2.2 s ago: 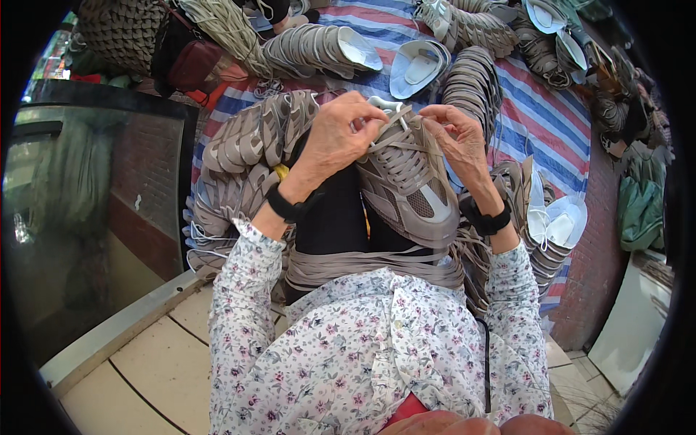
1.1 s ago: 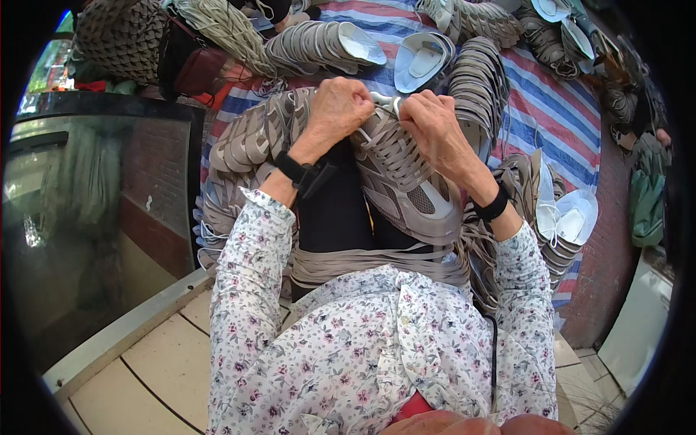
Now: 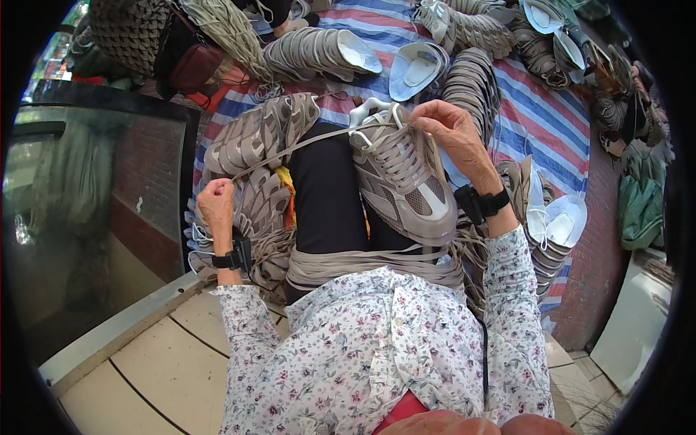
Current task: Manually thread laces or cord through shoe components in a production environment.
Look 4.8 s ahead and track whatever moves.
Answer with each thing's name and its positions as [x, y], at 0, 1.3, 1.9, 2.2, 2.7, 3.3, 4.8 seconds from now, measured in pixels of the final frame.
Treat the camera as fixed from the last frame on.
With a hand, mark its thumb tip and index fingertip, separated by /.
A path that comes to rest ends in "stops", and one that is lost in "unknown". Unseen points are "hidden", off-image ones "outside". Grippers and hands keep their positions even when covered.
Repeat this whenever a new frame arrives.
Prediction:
flat taupe shoelace: [313, 139] [312, 133] [305, 136] [294, 141] [298, 140] stops
left hand: [229, 183]/[228, 182] [291, 181]/[291, 174] [296, 177]/[299, 171] [292, 182]/[293, 177] [293, 180]/[294, 175] [293, 181]/[293, 174] [296, 206]/[302, 202]
right hand: [421, 121]/[414, 119] [408, 134]/[412, 134] [511, 130]/[496, 119] [515, 134]/[497, 123] [532, 138]/[511, 118] unknown

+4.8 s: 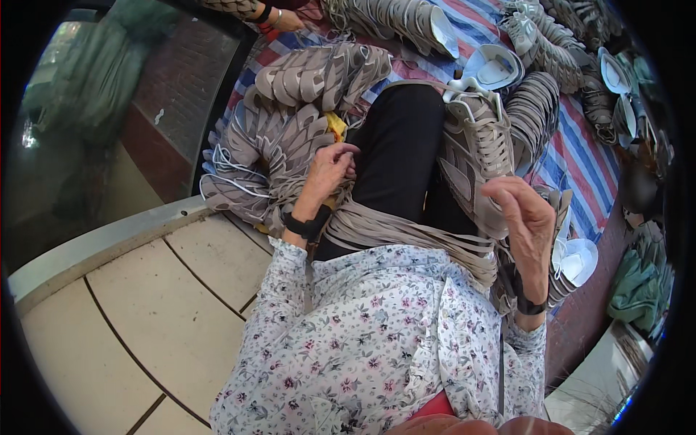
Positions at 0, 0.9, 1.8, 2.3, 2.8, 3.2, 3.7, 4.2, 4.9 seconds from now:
laced taupe shoe uppers: [481, 157] [481, 157] [481, 157] [479, 161] [453, 141] [452, 134] [515, 162] [434, 306] [478, 221]
unlaced taupe shoe uppers: hidden hidden hidden hidden hidden hidden hidden [454, 160] [619, 116]
flat taupe shoelace: [405, 83] [406, 85] [438, 85] [468, 130] [405, 90] [398, 74] [498, 109] [481, 146] [456, 193]
left hand: [351, 154]/[357, 152] [326, 168]/[333, 166] [424, 86]/[432, 77] [464, 92]/[465, 97] [401, 55]/[414, 58] [394, 45]/[408, 48] [468, 138]/[468, 131] [371, 358]/[396, 365] [455, 161]/[462, 146]
right hand: [497, 195]/[488, 193] [530, 190]/[520, 186] [529, 183]/[529, 174] [506, 195]/[506, 179] [488, 185]/[492, 177] [484, 194]/[485, 187] [506, 122]/[502, 114] [467, 93]/[468, 91] [643, 176]/[643, 171]

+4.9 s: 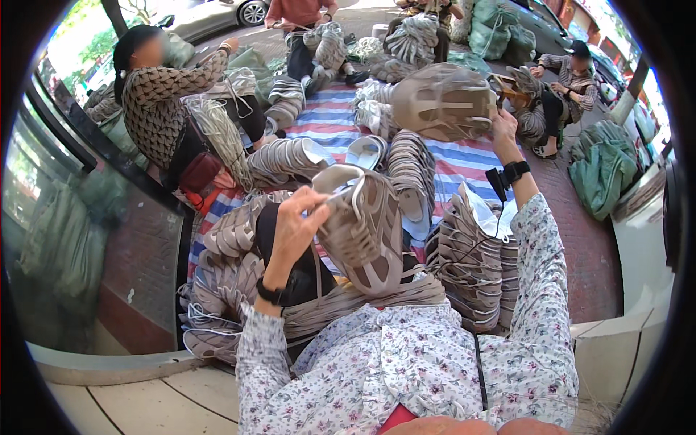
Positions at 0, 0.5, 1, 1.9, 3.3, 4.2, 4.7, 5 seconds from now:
laced taupe shoe uppers: [361, 228] [376, 224] [390, 226] hidden hidden hidden hidden hidden
unlaced taupe shoe uppers: [444, 102] [507, 162] [477, 171] [402, 233] [381, 234] [374, 228] stops
flat taupe shoelace: [343, 226] [371, 217] [391, 216] hidden hidden hidden hidden hidden
left hand: [329, 209]/[330, 200] [358, 182]/[360, 179] [373, 189]/[377, 176] [383, 212]/[385, 183] [354, 207]/[353, 188] [345, 286]/[353, 279] [357, 302]/[359, 294] [364, 299]/[366, 295]
right hand: [488, 112]/[487, 110] [545, 144]/[551, 151] [481, 144]/[478, 141] [402, 169]/[394, 179] [397, 185]/[390, 186] [403, 296]/[402, 292] [405, 291]/[406, 291] [408, 292]/[406, 291]

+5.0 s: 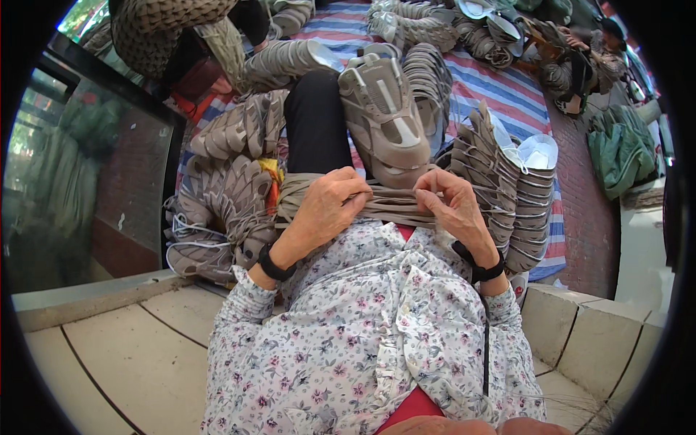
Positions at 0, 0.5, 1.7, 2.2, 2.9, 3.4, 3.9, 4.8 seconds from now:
flat taupe shoelace: [391, 190] [394, 129] [361, 165] [368, 144] [349, 143] [393, 151] stops
left hand: [366, 195]/[368, 191] [217, 134]/[226, 139] [390, 203]/[383, 204] [177, 147]/[192, 172] [141, 112]/[150, 93] [355, 125]/[362, 128] [359, 121]/[365, 130] [359, 118]/[366, 127]
right hand: [420, 192]/[417, 192] [580, 176]/[578, 163] [381, 180]/[382, 179] [535, 153]/[534, 157] [497, 150]/[495, 151] [419, 109]/[416, 112] [415, 106]/[411, 105] [405, 110]/[403, 112]

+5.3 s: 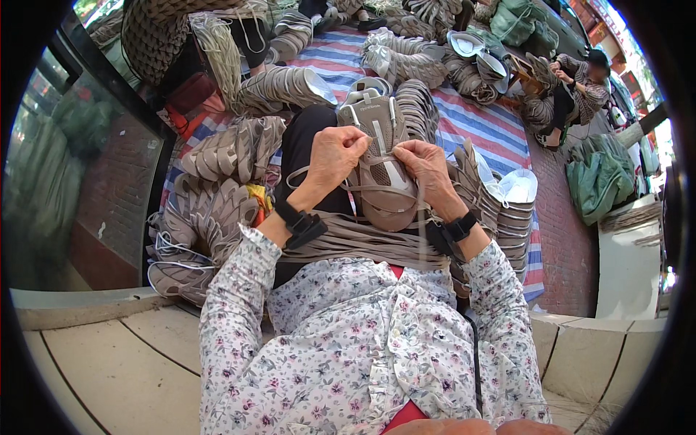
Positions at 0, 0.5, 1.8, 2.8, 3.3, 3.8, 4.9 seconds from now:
flat taupe shoelace: [381, 190] [383, 191] [384, 188] [384, 186] [375, 185] [261, 166] [254, 180]
left hand: [366, 135]/[368, 140] [374, 151]/[373, 157] [360, 130]/[368, 141] [371, 136]/[382, 138] [345, 130]/[355, 131] [36, 249]/[31, 240] [39, 258]/[43, 253]
right hand: [396, 150]/[394, 152] [397, 150]/[397, 151] [400, 152]/[401, 150] [387, 129]/[381, 129] [409, 121]/[409, 119] [429, 151]/[426, 153] [354, 161]/[354, 162]

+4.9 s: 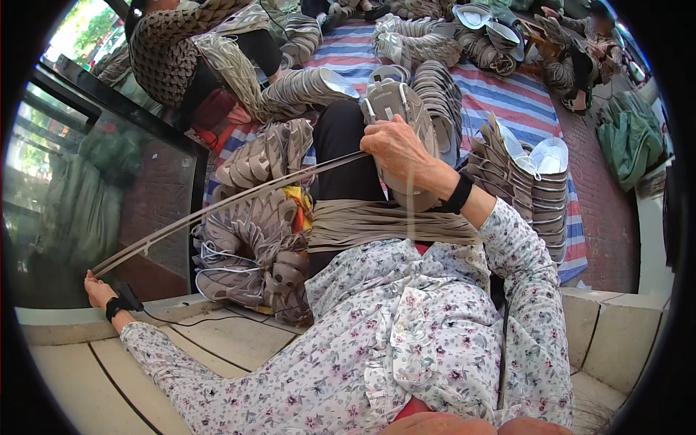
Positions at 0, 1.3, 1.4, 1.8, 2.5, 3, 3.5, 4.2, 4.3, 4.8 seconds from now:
flat taupe shoelace: [283, 182] [409, 138] [410, 136] [401, 136] [304, 150] [364, 156] [369, 156] [387, 148] stops
left hand: [85, 278]/[89, 274] [168, 180]/[165, 174] [243, 139]/[241, 127] [351, 153]/[349, 164] [261, 137]/[272, 157] [271, 207]/[274, 216] [338, 163]/[340, 139] [379, 151]/[382, 157] [382, 147]/[385, 153] [385, 144]/[386, 155]
right hand: [371, 150]/[371, 152] [563, 142]/[561, 136] [567, 173]/[566, 173] [515, 168]/[511, 169] [287, 150]/[281, 168] [437, 118]/[441, 123] [407, 138]/[408, 137] [402, 145]/[400, 140] stops

